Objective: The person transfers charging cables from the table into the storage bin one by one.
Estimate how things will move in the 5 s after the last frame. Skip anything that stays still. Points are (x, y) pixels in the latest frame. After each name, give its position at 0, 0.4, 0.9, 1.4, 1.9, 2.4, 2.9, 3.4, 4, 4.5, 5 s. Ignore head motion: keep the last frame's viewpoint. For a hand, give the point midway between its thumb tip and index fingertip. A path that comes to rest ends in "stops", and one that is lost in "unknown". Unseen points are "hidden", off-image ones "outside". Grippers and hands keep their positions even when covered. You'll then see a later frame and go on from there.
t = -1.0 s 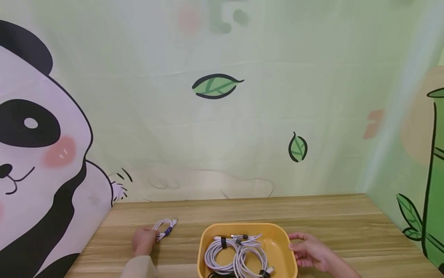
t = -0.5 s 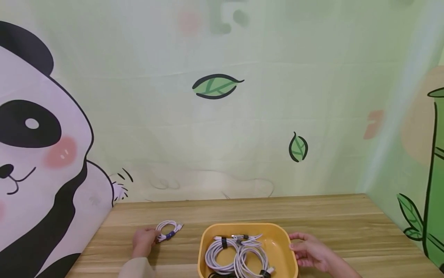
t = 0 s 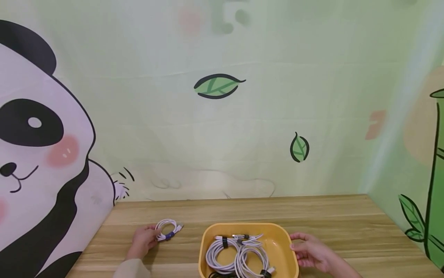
small white coiled charging cable with blue strap: (167, 229) (167, 230) (169, 227) (171, 225) (178, 222) (186, 221) (191, 221) (197, 222) (208, 224) (222, 230) (234, 237)
left hand: (163, 223) (163, 223) (163, 220) (165, 217) (172, 213) (179, 211) (184, 211) (189, 211) (200, 213) (214, 217) (225, 223)

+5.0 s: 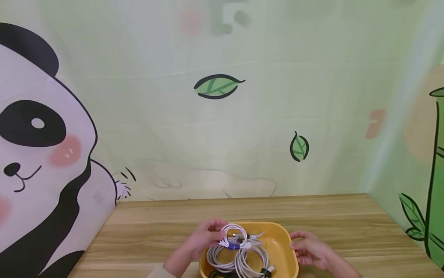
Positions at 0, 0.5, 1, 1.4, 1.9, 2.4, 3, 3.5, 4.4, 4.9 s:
small white coiled charging cable with blue strap: (234, 236) (246, 241) (254, 243) (260, 246) (265, 247) (269, 251) (274, 257) (274, 261) (275, 268) (274, 268)
left hand: (225, 222) (236, 226) (243, 228) (249, 232) (253, 234) (259, 238) (263, 242) (263, 247) stops

